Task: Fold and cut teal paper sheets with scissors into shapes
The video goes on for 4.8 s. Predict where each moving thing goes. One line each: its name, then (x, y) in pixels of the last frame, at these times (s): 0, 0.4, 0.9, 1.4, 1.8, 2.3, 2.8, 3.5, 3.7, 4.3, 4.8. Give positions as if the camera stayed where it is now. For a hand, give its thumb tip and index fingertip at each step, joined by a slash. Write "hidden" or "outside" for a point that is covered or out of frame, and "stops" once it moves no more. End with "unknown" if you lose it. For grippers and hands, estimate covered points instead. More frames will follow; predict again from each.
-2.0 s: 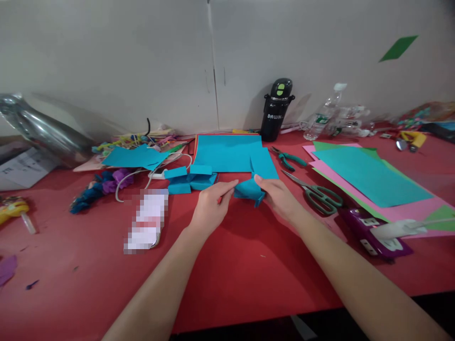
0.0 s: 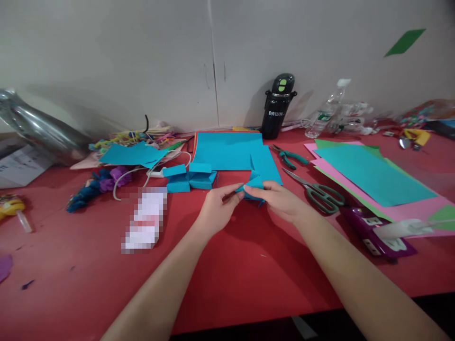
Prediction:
folded teal paper piece: (252, 192) (251, 192) (249, 194) (253, 193) (252, 192) (251, 193) (256, 196) (253, 195) (253, 190) (256, 197) (257, 203)
left hand: (246, 193)/(250, 184) (241, 185)/(246, 191) (238, 189)/(240, 191) (243, 192)/(244, 189) (242, 193)/(246, 188) (240, 189)/(244, 188) (247, 194)/(247, 192) (245, 193)/(249, 185) (241, 189)/(246, 182) (246, 191)/(249, 191) (248, 196)/(250, 194)
right hand: (244, 187)/(246, 194) (248, 180)/(252, 192) (246, 183)/(252, 192) (250, 181)/(264, 182) (249, 187)/(247, 187) (259, 205)/(248, 187) (258, 192)/(254, 188) (256, 189)/(253, 185) (262, 179)/(257, 174) (258, 184)/(257, 188) (253, 189)/(250, 193)

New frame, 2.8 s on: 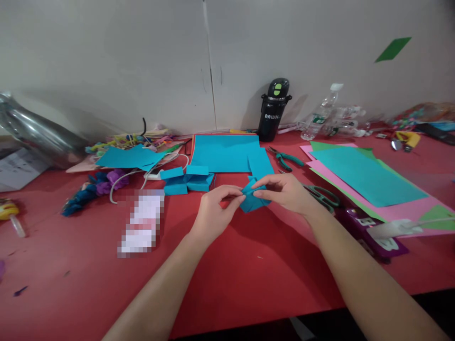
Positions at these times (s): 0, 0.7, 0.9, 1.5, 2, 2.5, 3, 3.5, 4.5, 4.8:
folded teal paper piece: (252, 198) (249, 197) (249, 193) (252, 199) (253, 205) (246, 197) (248, 202) (252, 201) (251, 195) (247, 189)
left hand: (243, 196)/(244, 194) (241, 195)/(246, 188) (237, 192)/(243, 185) (243, 194)/(246, 194) (245, 198)/(247, 196) (235, 191)/(238, 189) (241, 196)/(244, 189) (246, 200)/(246, 189) (241, 194)/(240, 190) (233, 191)/(234, 186)
right hand: (254, 194)/(251, 191) (252, 192)/(249, 188) (258, 182)/(253, 176) (254, 187)/(253, 190) (249, 192)/(247, 195) (249, 204)/(249, 196) (246, 194)/(252, 195) (250, 189)/(256, 193) (254, 181)/(256, 182) (257, 179)/(259, 180)

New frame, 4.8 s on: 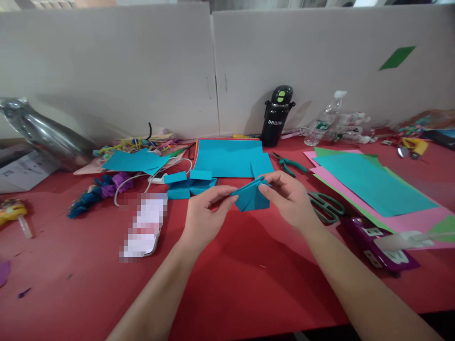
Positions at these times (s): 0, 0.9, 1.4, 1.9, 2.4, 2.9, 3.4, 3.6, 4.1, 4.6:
folded teal paper piece: (251, 195) (250, 192) (251, 196) (249, 201) (249, 205) (253, 197) (254, 196) (253, 200) (249, 211) (251, 211)
left hand: (237, 197)/(238, 192) (234, 195)/(235, 197) (237, 197)/(237, 191) (241, 199)/(240, 203) (244, 200)/(245, 202) (239, 199)/(241, 196) (242, 200)/(242, 197) (239, 196)/(240, 201) (242, 199)/(243, 203) (247, 201)/(239, 216)
right hand: (260, 185)/(263, 186) (259, 190)/(263, 189) (261, 187)/(265, 184) (255, 188)/(251, 187) (251, 192)/(245, 196) (260, 184)/(255, 186) (262, 182)/(257, 183) (258, 183)/(255, 184) (253, 190)/(250, 194) (248, 195)/(245, 195)

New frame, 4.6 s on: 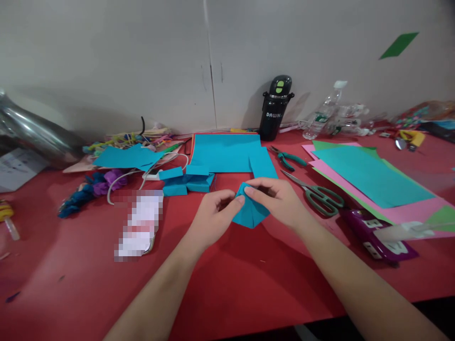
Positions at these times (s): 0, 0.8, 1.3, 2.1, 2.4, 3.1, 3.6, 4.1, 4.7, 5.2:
folded teal paper piece: (250, 207) (244, 208) (245, 210) (244, 207) (243, 191) (241, 186) (241, 187) (242, 192) (242, 199) (245, 200)
left hand: (246, 196)/(237, 212) (238, 193)/(236, 192) (242, 196)/(241, 197) (235, 196)/(237, 201) (233, 191)/(229, 197) (237, 195)/(240, 192) (236, 195)/(238, 193) (238, 199)/(238, 194) (238, 207)/(238, 191) (240, 205)/(243, 203)
right hand: (246, 190)/(243, 190) (246, 194)/(244, 190) (243, 194)/(243, 200) (243, 196)/(241, 195) (249, 185)/(245, 183) (253, 186)/(243, 174) (252, 187)/(243, 178) (247, 192)/(243, 190) (244, 202)/(236, 203) (252, 198)/(249, 194)

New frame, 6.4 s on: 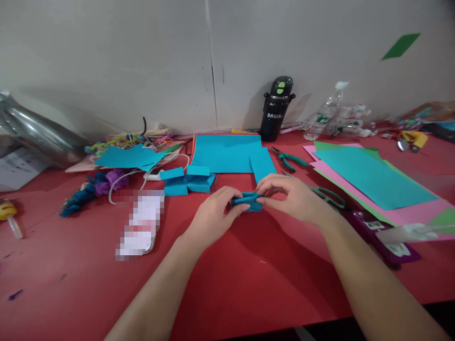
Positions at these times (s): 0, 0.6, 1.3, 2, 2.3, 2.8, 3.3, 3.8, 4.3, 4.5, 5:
folded teal paper piece: (247, 201) (247, 201) (253, 208) (252, 209) (250, 206) (246, 196) (250, 198) (252, 200) (249, 208) (248, 211) (251, 196)
left hand: (247, 205)/(244, 203) (247, 206)/(244, 203) (246, 207)/(248, 208) (247, 208)/(249, 207) (246, 204)/(246, 205) (241, 196)/(241, 196) (240, 196)/(239, 198) (242, 197)/(240, 189) (241, 195)/(244, 197) (241, 195)/(244, 197) (244, 197)/(243, 200)
right hand: (259, 200)/(259, 198) (261, 198)/(264, 197) (265, 208)/(266, 214) (261, 208)/(263, 214) (258, 199)/(257, 205) (258, 195)/(255, 195) (257, 190)/(256, 192) (260, 183)/(263, 192) (248, 194)/(248, 197) (246, 194)/(246, 200) (255, 181)/(256, 190)

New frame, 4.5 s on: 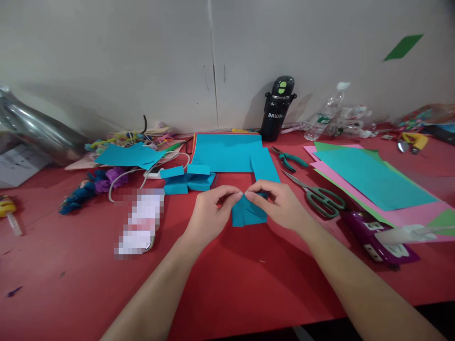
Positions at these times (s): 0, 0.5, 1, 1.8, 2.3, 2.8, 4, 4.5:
folded teal paper piece: (248, 210) (251, 195) (233, 196) (233, 196) (235, 199) (238, 201) (231, 192) (234, 198)
left hand: (241, 194)/(244, 197) (245, 196)/(243, 199) (227, 181)/(225, 184) (226, 180)/(224, 188) (229, 183)/(227, 191) (231, 184)/(229, 191) (230, 183)/(230, 185) (236, 187)/(233, 186)
right hand: (247, 194)/(246, 200) (256, 181)/(256, 190) (245, 193)/(242, 197) (245, 194)/(242, 190) (246, 192)/(245, 196) (249, 189)/(250, 200) (245, 189)/(250, 201) (244, 194)/(254, 207)

